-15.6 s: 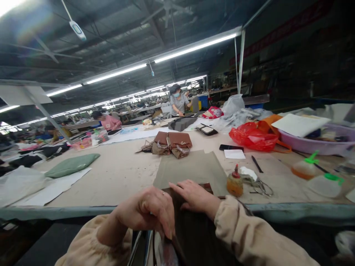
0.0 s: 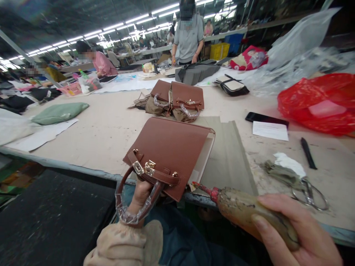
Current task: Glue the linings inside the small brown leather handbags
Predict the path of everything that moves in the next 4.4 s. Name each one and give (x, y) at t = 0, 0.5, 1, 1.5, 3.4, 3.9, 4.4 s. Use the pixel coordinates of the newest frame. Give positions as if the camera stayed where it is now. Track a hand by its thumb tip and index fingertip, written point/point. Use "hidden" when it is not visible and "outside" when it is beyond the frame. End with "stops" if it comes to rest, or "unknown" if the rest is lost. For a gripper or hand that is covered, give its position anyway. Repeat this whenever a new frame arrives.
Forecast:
amber glue bottle with red nozzle: (252, 214) (247, 210) (244, 207) (242, 204) (240, 188) (243, 183) (240, 196)
right hand: (257, 218)/(259, 205) (253, 209)/(253, 200) (250, 201)/(250, 194) (248, 198)/(247, 193) (248, 183)/(246, 180) (251, 179)/(250, 176) (248, 186)/(245, 184)

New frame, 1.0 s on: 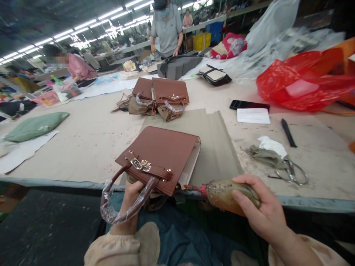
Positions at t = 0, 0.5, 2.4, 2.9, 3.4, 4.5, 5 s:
small brown leather handbag: (159, 157) (161, 156) hidden hidden (157, 162) hidden (156, 164)
amber glue bottle with red nozzle: (230, 196) (229, 192) (227, 177) (230, 172) (228, 184) (231, 176) (230, 171)
right hand: (235, 189)/(234, 183) (234, 186)/(233, 181) (234, 171)/(233, 169) (236, 167)/(236, 164) (234, 174)/(231, 172) (237, 167)/(236, 165) (236, 165)/(235, 163)

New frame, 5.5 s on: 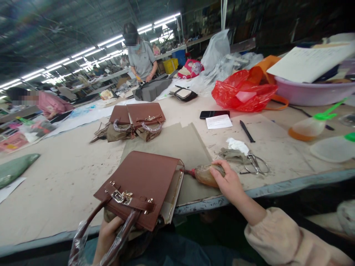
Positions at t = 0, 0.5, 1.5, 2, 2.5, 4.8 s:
small brown leather handbag: (140, 188) (140, 188) (140, 188) (139, 188) (131, 196) (153, 173)
amber glue bottle with red nozzle: (209, 175) (208, 177) (209, 179) (208, 176) (207, 182) (200, 208)
left hand: (132, 219)/(132, 216) (132, 219)/(132, 213) (133, 219)/(131, 217) (130, 210)/(131, 213) (94, 239)/(108, 224) (132, 156)/(137, 152)
right hand: (212, 168)/(212, 165) (211, 170)/(211, 168) (213, 172)/(212, 169) (211, 171)/(211, 166) (208, 175)/(207, 171) (202, 213)/(199, 207)

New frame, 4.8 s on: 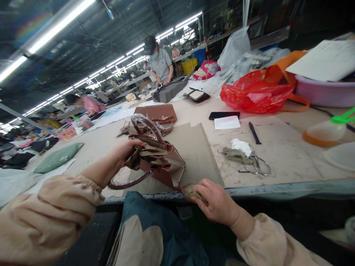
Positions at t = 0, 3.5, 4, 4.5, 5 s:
amber glue bottle with red nozzle: (194, 193) (203, 183) stops
left hand: (145, 147)/(149, 144) (150, 145)/(151, 141) (150, 145)/(152, 144) (152, 144)/(153, 143) (153, 143)/(153, 142)
right hand: (195, 197)/(194, 193) (205, 179)/(205, 176) (203, 179)/(202, 176) (205, 178)/(203, 174) (203, 179)/(202, 176)

